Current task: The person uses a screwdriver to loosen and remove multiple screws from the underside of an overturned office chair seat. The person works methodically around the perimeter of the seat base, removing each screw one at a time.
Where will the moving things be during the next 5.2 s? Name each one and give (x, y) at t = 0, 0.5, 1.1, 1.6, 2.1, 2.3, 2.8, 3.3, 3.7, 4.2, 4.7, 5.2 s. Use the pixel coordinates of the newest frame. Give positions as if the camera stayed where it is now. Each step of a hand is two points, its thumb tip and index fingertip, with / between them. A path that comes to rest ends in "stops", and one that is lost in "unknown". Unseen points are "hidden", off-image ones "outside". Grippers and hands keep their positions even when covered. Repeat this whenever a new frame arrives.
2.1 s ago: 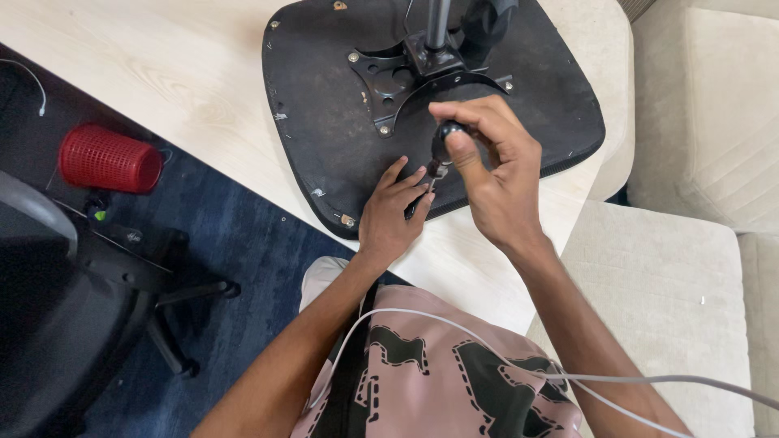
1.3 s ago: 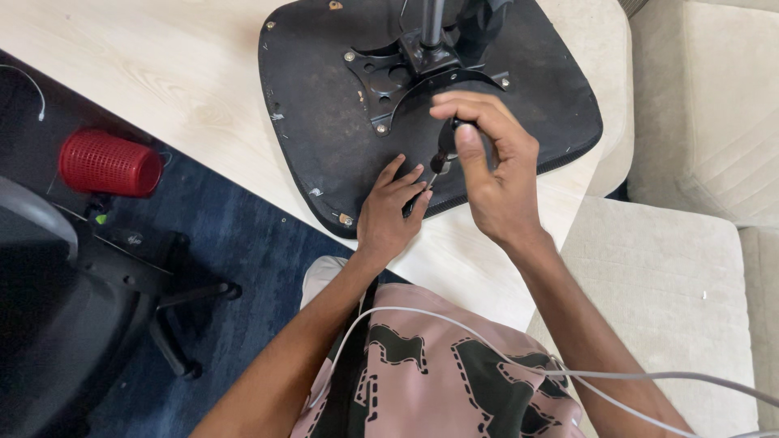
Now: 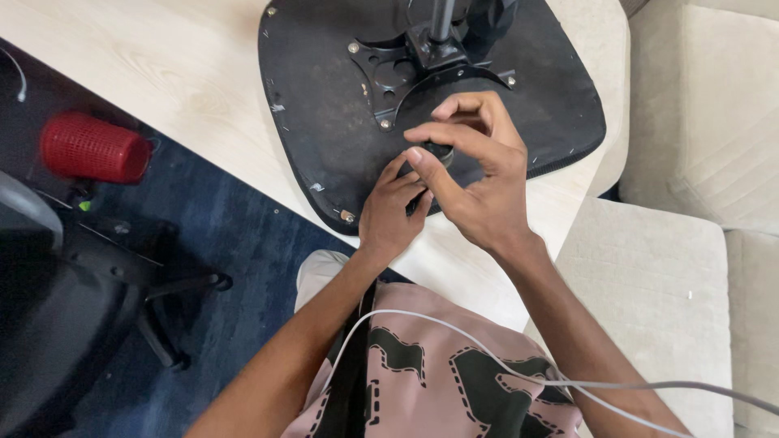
black-handled screwdriver: (433, 158) (444, 153) (437, 158) (437, 161) (434, 159) (437, 157) (452, 153) (441, 154) (537, 127) (529, 187) (542, 148) (517, 151)
black office chair seat: (426, 78) (426, 78) (426, 78) (426, 78) (426, 78) (426, 78) (426, 78) (426, 78) (426, 78) (428, 75) (445, 78) (452, 72)
left hand: (431, 196)/(429, 187) (433, 193)/(430, 184) (431, 195)/(428, 185) (431, 197)/(427, 188) (431, 195)/(427, 186) (430, 195)/(425, 185) (430, 193)/(423, 186) (428, 200)/(426, 182) (402, 220)/(367, 179) (351, 202)/(339, 205) (421, 214)/(394, 237) (420, 191)/(396, 214)
right hand: (413, 155)/(415, 135) (445, 137)/(440, 121) (443, 135)/(426, 125) (443, 142)/(434, 131) (444, 128)/(420, 121) (442, 133)/(430, 124) (462, 133)/(447, 119) (440, 130)/(421, 113) (551, 90)/(589, 33) (527, 158)/(536, 129) (550, 123)/(581, 89) (515, 139)/(544, 105)

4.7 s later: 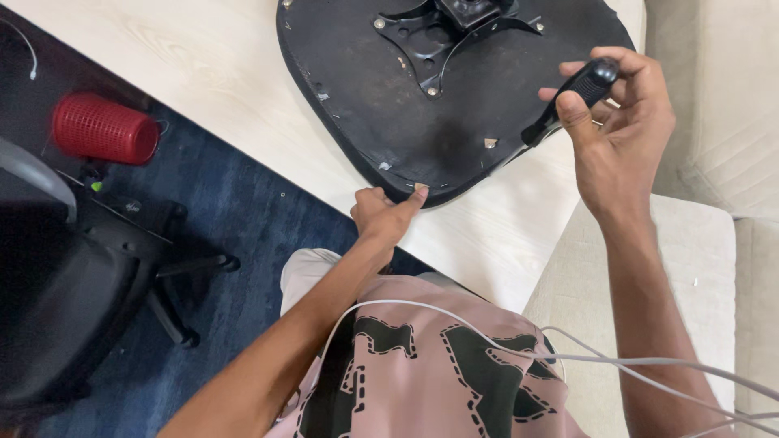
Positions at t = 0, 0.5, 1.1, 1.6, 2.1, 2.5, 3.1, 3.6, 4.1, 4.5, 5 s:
black-handled screwdriver: (550, 119) (524, 121) (525, 128) (538, 133) (543, 138) (538, 150) (532, 151) (515, 151) (524, 151) (519, 154) (506, 154)
black office chair seat: (453, 43) (460, 37) (452, 56) (450, 48) (435, 70) (443, 49) stops
left hand: (425, 190)/(397, 212) (425, 167)/(400, 190) (376, 130)/(357, 147) (383, 136)/(309, 157) (382, 140)/(308, 154) (458, 194)/(456, 173) (479, 202)/(477, 192) (478, 198)/(475, 190) (476, 199)/(476, 190) (477, 203)/(475, 196) (475, 202)/(472, 195)
right hand: (560, 91)/(595, 56) (523, 107)/(555, 72) (519, 103)/(551, 62) (546, 117)/(581, 87) (553, 124)/(597, 84) (541, 132)/(585, 91) (526, 143)/(561, 97) (523, 139)/(525, 103) (563, 136)/(543, 121) (527, 133)/(534, 111) (514, 131)/(519, 114)

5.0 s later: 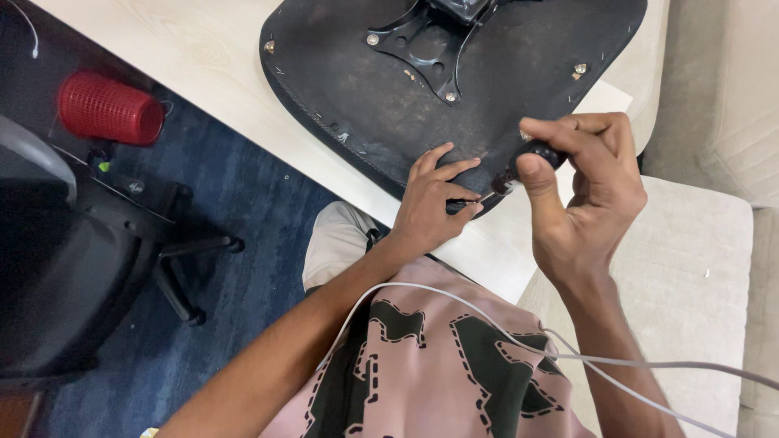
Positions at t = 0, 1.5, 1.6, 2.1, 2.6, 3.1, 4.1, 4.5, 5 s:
black-handled screwdriver: (512, 174) (484, 177) (486, 177) (514, 177) (518, 181) (516, 181) (536, 176) stops
right hand: (522, 152)/(528, 131) (525, 141)/(502, 141) (527, 138)/(504, 143) (540, 147)/(527, 136) (523, 159)/(515, 145) (521, 166)/(521, 142) (539, 151)/(547, 135) (573, 147)/(547, 136) (554, 152)/(545, 132)

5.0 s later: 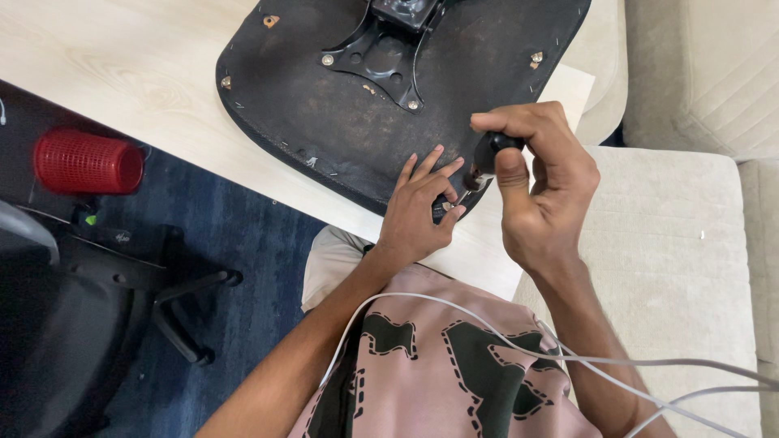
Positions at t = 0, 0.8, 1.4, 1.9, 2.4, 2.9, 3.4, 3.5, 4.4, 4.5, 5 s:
black-handled screwdriver: (480, 169) (480, 171) (479, 170) (473, 177) (471, 177) (472, 174) (471, 175) (472, 173) (469, 182) (468, 176) (465, 182)
right hand: (493, 147)/(485, 127) (512, 135)/(487, 132) (507, 138)/(481, 134) (465, 160)/(468, 140) (469, 153)/(466, 138) (499, 138)/(468, 142) (495, 140)/(464, 148) (499, 136)/(468, 149) (462, 154)/(458, 147) (480, 147)/(461, 140) (450, 163)/(453, 146)

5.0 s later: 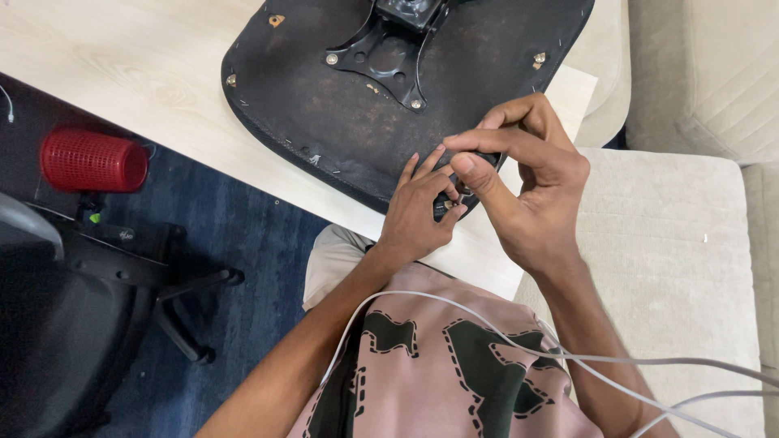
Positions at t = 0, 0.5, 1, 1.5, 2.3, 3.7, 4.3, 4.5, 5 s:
black-handled screwdriver: (469, 179) (472, 177) (471, 173) (478, 168) stops
right hand: (454, 159)/(457, 143) (471, 152)/(466, 138) (480, 148)/(462, 142) (497, 132)/(465, 134) (511, 130)/(487, 129) (493, 142)/(484, 130) (514, 128)/(488, 128) (483, 147)/(487, 127) (516, 128)/(487, 131)

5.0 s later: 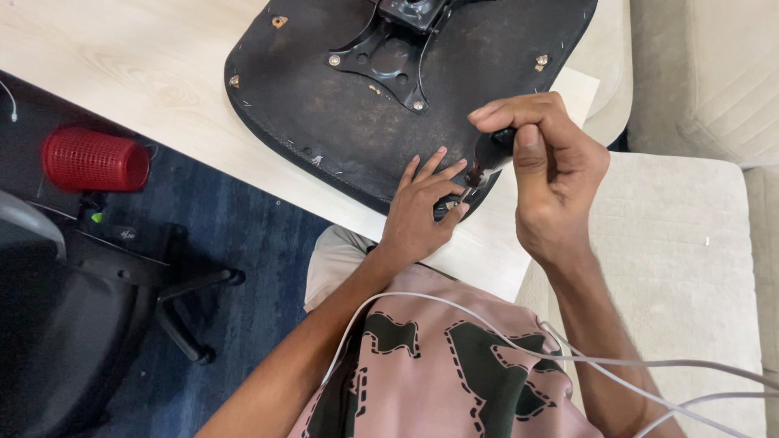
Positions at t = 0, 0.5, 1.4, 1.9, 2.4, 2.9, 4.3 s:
black-handled screwdriver: (483, 165) (482, 164) (484, 159) (483, 160) (476, 169) (483, 167) (500, 174)
right hand: (517, 127)/(488, 129) (518, 115)/(479, 131) (503, 119)/(481, 113) (519, 112)/(485, 127) (478, 146)/(465, 129) (491, 145)/(484, 139) (509, 131)/(492, 147)

